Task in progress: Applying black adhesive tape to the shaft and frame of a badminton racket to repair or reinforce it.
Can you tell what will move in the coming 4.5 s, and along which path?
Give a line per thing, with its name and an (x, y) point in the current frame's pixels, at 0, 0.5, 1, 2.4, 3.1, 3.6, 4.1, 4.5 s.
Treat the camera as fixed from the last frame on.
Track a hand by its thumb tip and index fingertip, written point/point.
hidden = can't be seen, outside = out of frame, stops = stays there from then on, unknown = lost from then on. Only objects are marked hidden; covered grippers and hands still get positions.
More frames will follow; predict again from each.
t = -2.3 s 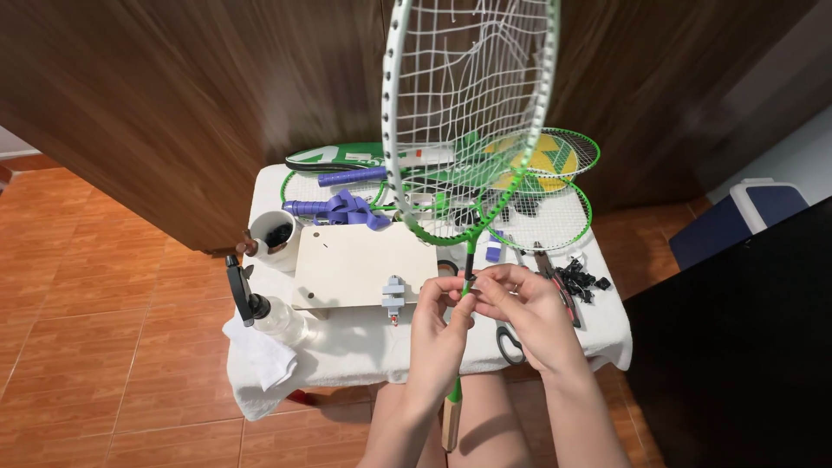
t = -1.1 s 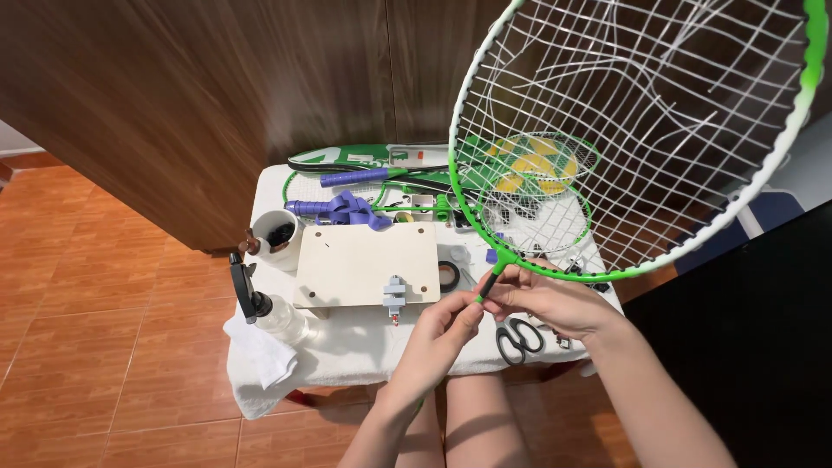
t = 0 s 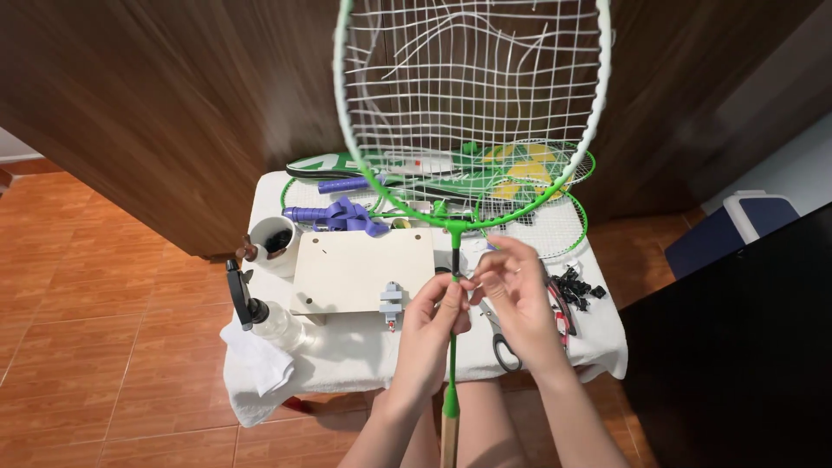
green and white badminton racket with broken strings: (455, 227) (471, 220) (460, 232) (462, 245) (464, 238) (458, 241) (471, 239) (476, 254)
left hand: (456, 285)/(472, 288) (449, 276)/(458, 299) (446, 281)/(467, 286) (455, 287)/(469, 297) (459, 286)/(469, 278) (456, 288)/(466, 281) (465, 287)/(476, 278) (470, 295)/(473, 289)
right hand: (484, 277)/(488, 246) (457, 283)/(445, 247) (488, 242)/(479, 236) (470, 272)/(457, 256) (469, 269)/(465, 275) (475, 270)/(472, 280) (490, 265)/(469, 257) (472, 280)/(466, 286)

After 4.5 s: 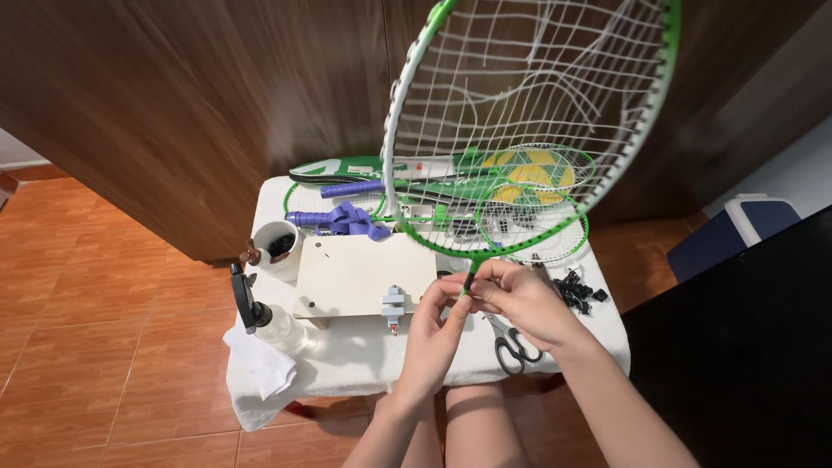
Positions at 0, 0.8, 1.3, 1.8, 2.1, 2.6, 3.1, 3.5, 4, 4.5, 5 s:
green and white badminton racket with broken strings: (477, 257) (441, 244) (430, 215) (465, 235) (481, 229) (487, 226) (491, 231) (487, 231) (480, 231) (465, 231) (477, 233)
left hand: (471, 298)/(474, 292) (439, 285)/(450, 281) (430, 270)/(452, 278) (446, 289)/(471, 302) (462, 299)/(479, 311) (460, 305)/(478, 326) (466, 310)/(482, 328) (462, 312)/(479, 332) (456, 305)/(475, 327) (475, 304)/(479, 291) (467, 302)/(487, 310)
right hand: (473, 283)/(467, 289) (457, 285)/(442, 271) (480, 285)/(474, 245) (472, 278)/(453, 270) (482, 272)/(467, 259) (498, 275)/(483, 270) (500, 298)/(491, 294) (506, 296)/(485, 295) (502, 302)/(486, 292) (496, 299)/(485, 292) (497, 293)/(495, 286)

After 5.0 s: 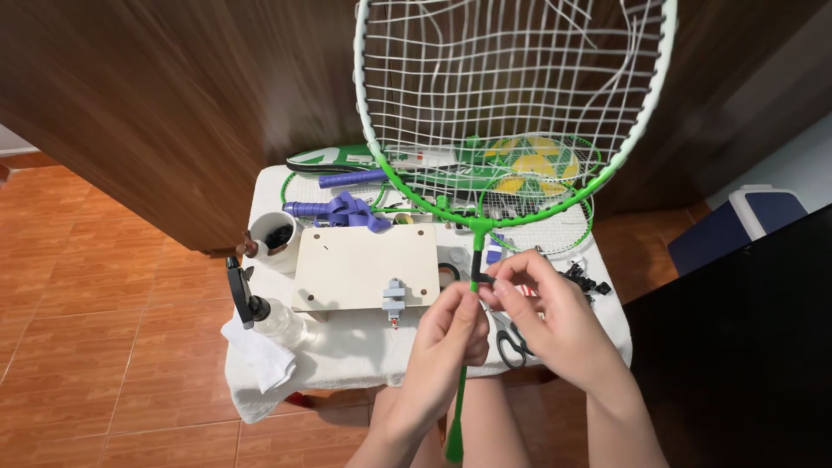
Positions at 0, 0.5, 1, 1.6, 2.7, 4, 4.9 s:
green and white badminton racket with broken strings: (480, 226) (496, 227) (501, 228) (485, 227) (449, 156) (496, 221) (484, 227)
left hand: (469, 296)/(490, 304) (470, 284)/(484, 304) (477, 278)/(487, 293) (464, 278)/(487, 282) (439, 203)/(456, 203) (467, 253)/(473, 284) (456, 278)/(457, 298)
right hand: (500, 287)/(497, 280) (494, 273)/(496, 295) (490, 274)/(491, 293) (484, 256)/(466, 266) (452, 185)/(433, 188) (486, 292)/(467, 215) (474, 251)/(464, 259)

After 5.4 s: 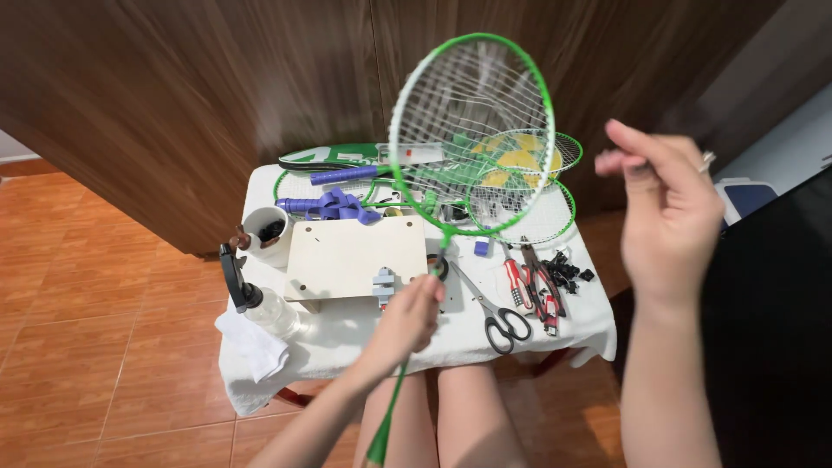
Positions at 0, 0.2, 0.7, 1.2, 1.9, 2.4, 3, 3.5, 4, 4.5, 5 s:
green and white badminton racket with broken strings: (449, 230) (430, 223) (400, 204) (395, 203) (385, 202) (383, 202) (401, 214) (393, 215) (388, 225) (390, 240) (384, 247)
left hand: (431, 281)/(441, 302) (410, 274)/(424, 295) (394, 262)/(413, 271) (400, 255)/(421, 271) (391, 258)/(413, 245) (401, 254)/(421, 257) (410, 256)/(422, 230) (411, 258)/(422, 231) (408, 263)/(418, 243) (412, 271)/(421, 248) (408, 280)/(427, 257)
right hand: (630, 151)/(618, 130) (590, 222)/(588, 216) (576, 279)/(559, 253) (446, 372)/(432, 381) (548, 270)/(559, 242) (452, 381)/(433, 381) (468, 392)/(460, 367) (487, 392)/(479, 354) (496, 394)/(493, 354) (508, 385)/(507, 348) (507, 382)/(505, 348)

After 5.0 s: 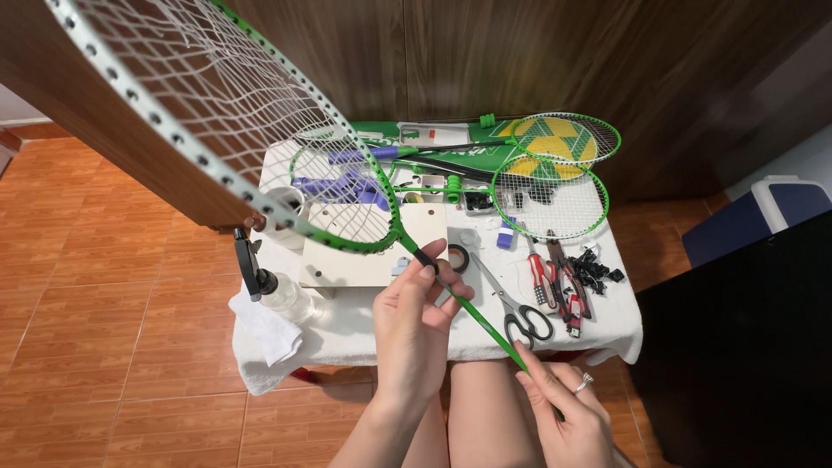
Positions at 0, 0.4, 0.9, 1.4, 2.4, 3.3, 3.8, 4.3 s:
green and white badminton racket with broken strings: (398, 233) (405, 227) (447, 205) (505, 215) (502, 225) (498, 222) (491, 218) (487, 212)
left hand: (423, 272)/(444, 246) (430, 272)/(448, 238) (464, 284)/(497, 273) (491, 300)/(509, 302) (480, 310)/(503, 330) (483, 289)/(495, 290) (479, 291)/(470, 271) (476, 293)/(465, 282)
right hand: (521, 379)/(522, 344) (526, 377)/(525, 343) (559, 336)/(562, 314) (509, 282)/(510, 268) (512, 294)/(505, 287) (508, 279)/(496, 278) (502, 289)/(491, 266) (490, 287)/(490, 270)

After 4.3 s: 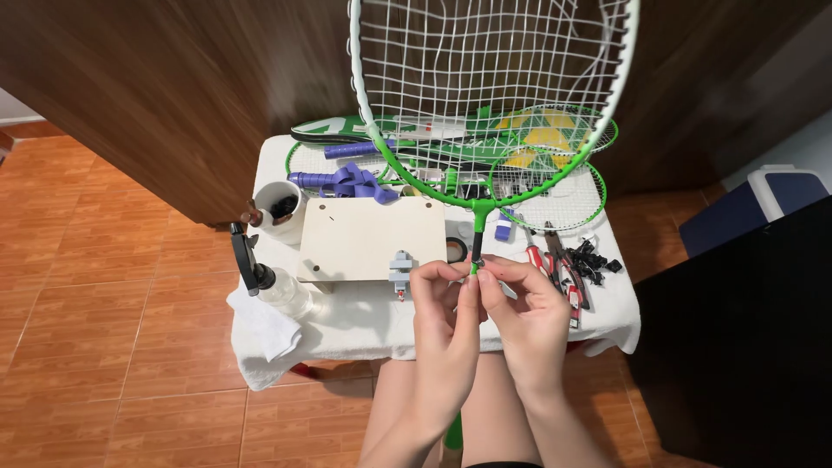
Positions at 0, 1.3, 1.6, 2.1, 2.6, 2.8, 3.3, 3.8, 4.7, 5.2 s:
green and white badminton racket with broken strings: (481, 207) (488, 215) (487, 218) (484, 223) (487, 223) (485, 224) (476, 243) (433, 164) (458, 193) (459, 199)
left hand: (472, 286)/(460, 275) (472, 284)/(473, 265) (469, 287)/(467, 268) (465, 294)/(465, 274) (464, 292)/(466, 274) (460, 287)/(462, 262) (474, 294)/(471, 260) (443, 224)/(446, 197) (448, 249)/(469, 247) (449, 248)/(468, 232)
right hand: (485, 280)/(485, 264) (492, 278)/(487, 270) (493, 280)/(485, 272) (491, 286)/(482, 275) (493, 288)/(485, 278) (495, 285)/(484, 280) (488, 288)/(485, 272) (449, 320)/(435, 316) (474, 249)/(473, 232) (474, 249)/(473, 234)

